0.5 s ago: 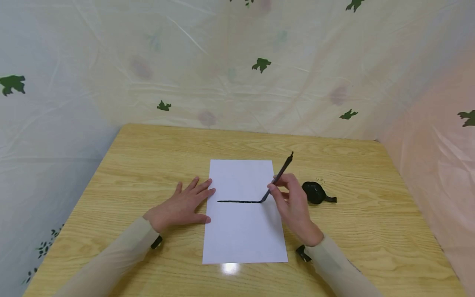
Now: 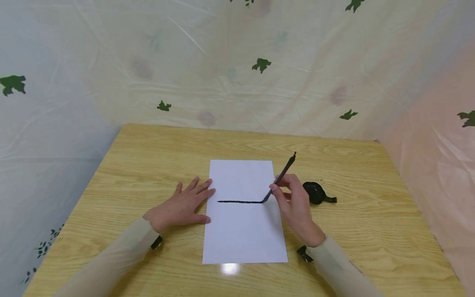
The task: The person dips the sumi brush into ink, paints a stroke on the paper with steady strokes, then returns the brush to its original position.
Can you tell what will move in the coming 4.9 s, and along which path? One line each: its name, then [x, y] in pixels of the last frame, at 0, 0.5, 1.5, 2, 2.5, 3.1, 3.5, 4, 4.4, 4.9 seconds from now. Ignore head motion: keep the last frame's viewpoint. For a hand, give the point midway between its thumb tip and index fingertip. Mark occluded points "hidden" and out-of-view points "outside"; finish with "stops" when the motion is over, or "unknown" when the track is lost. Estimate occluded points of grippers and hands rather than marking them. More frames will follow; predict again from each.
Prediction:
dark sumi brush: [280, 177] [283, 177] [286, 178] [294, 175] [311, 174] [341, 174] [360, 174] [383, 178] [394, 182] [373, 196]
right hand: [274, 184] [277, 184] [281, 184] [286, 181] [302, 177] [330, 175] [347, 176] [366, 176] [374, 180] [359, 190]

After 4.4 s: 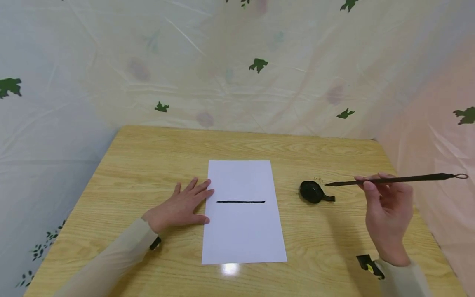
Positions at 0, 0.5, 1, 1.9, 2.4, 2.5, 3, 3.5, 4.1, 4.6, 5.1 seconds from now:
dark sumi brush: [390, 180] [371, 194] [344, 210] [324, 222] [324, 220] [325, 220] [327, 219] stops
right hand: [371, 178] [357, 188] [341, 204] [330, 222] [330, 221] [330, 220] [332, 222] [334, 221] [334, 221] [337, 218] [338, 211]

